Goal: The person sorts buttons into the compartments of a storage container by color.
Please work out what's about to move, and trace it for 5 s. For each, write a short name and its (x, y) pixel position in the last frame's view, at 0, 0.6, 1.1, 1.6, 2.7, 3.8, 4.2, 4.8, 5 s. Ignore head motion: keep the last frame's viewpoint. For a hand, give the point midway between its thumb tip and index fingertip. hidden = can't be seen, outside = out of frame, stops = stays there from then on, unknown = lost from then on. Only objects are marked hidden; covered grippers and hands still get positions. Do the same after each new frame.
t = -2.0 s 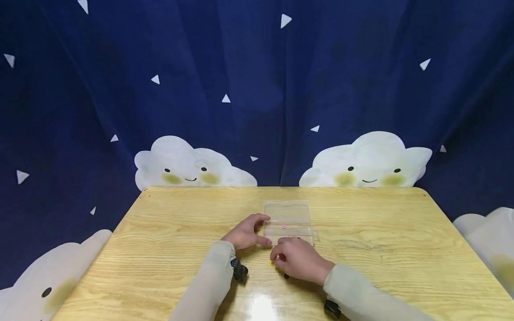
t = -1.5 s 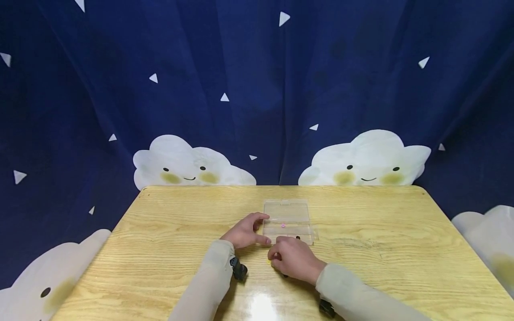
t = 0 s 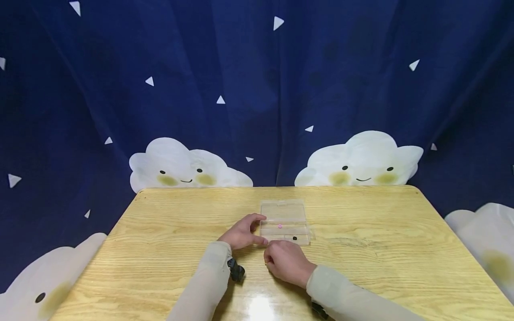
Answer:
yellow button: hidden (267, 262) (273, 255) (279, 248) (291, 233) (275, 233) (274, 234) stops
right hand: (273, 264) (273, 263) (273, 261) (282, 247) (294, 232) (277, 232) stops

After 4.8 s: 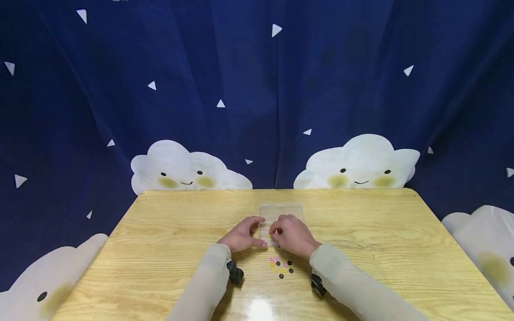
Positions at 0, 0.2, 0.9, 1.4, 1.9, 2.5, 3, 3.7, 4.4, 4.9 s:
right hand: (274, 235) (274, 237) (274, 234) (274, 235) (278, 235) (281, 244) (289, 251) (293, 262) (290, 269) (286, 269)

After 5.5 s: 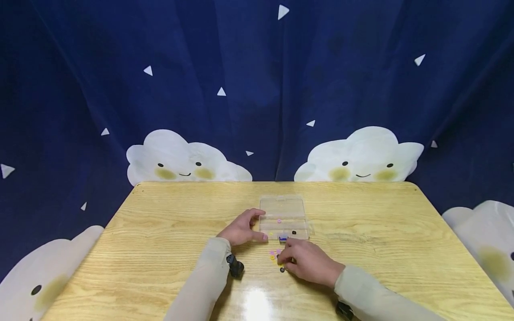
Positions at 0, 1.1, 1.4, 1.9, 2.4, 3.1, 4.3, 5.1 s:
yellow button: hidden hidden hidden hidden (283, 256) (291, 242) (297, 228) (292, 222)
right hand: (283, 265) (288, 265) (287, 265) (285, 264) (286, 256) (294, 241) (300, 229) (294, 225)

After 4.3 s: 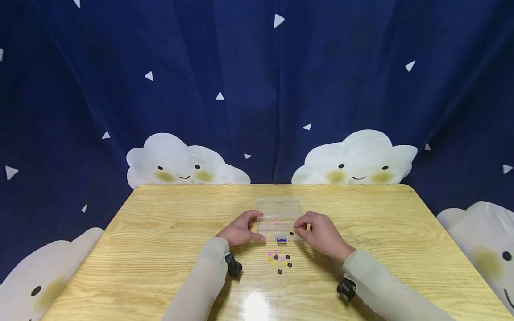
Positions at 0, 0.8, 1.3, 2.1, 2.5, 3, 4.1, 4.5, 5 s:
yellow button: (294, 229) (289, 223) (286, 222) (281, 224) (278, 224) (275, 226) (274, 226) stops
right hand: (297, 230) (291, 226) (289, 224) (285, 224) (281, 225) (277, 228) stops

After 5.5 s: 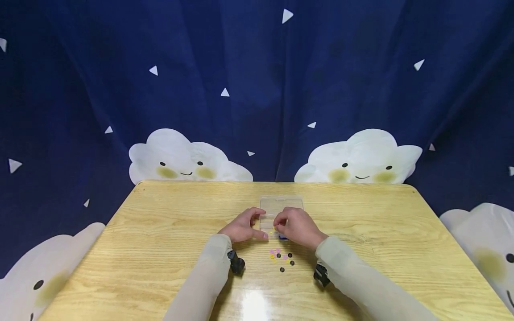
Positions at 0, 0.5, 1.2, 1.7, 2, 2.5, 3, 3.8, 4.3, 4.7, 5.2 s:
right hand: (278, 227) (278, 228) (277, 227) (283, 227) (288, 231) (293, 247) (293, 255) (291, 259) stops

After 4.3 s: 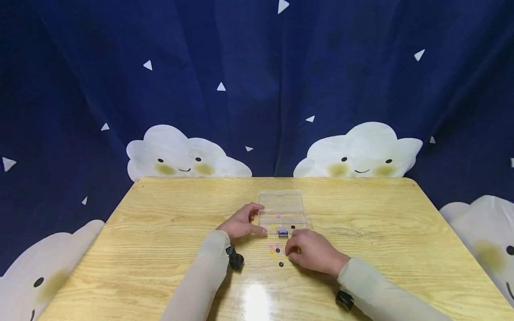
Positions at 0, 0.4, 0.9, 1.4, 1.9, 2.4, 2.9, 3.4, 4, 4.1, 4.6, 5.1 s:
pink button: (284, 252) hidden hidden hidden hidden hidden hidden hidden (285, 237) (285, 234) (286, 225) (285, 221)
right hand: (290, 256) (289, 256) (288, 256) (285, 252) (286, 251) (288, 252) (288, 253) (286, 249) (288, 239) (288, 235) (289, 226) (288, 223)

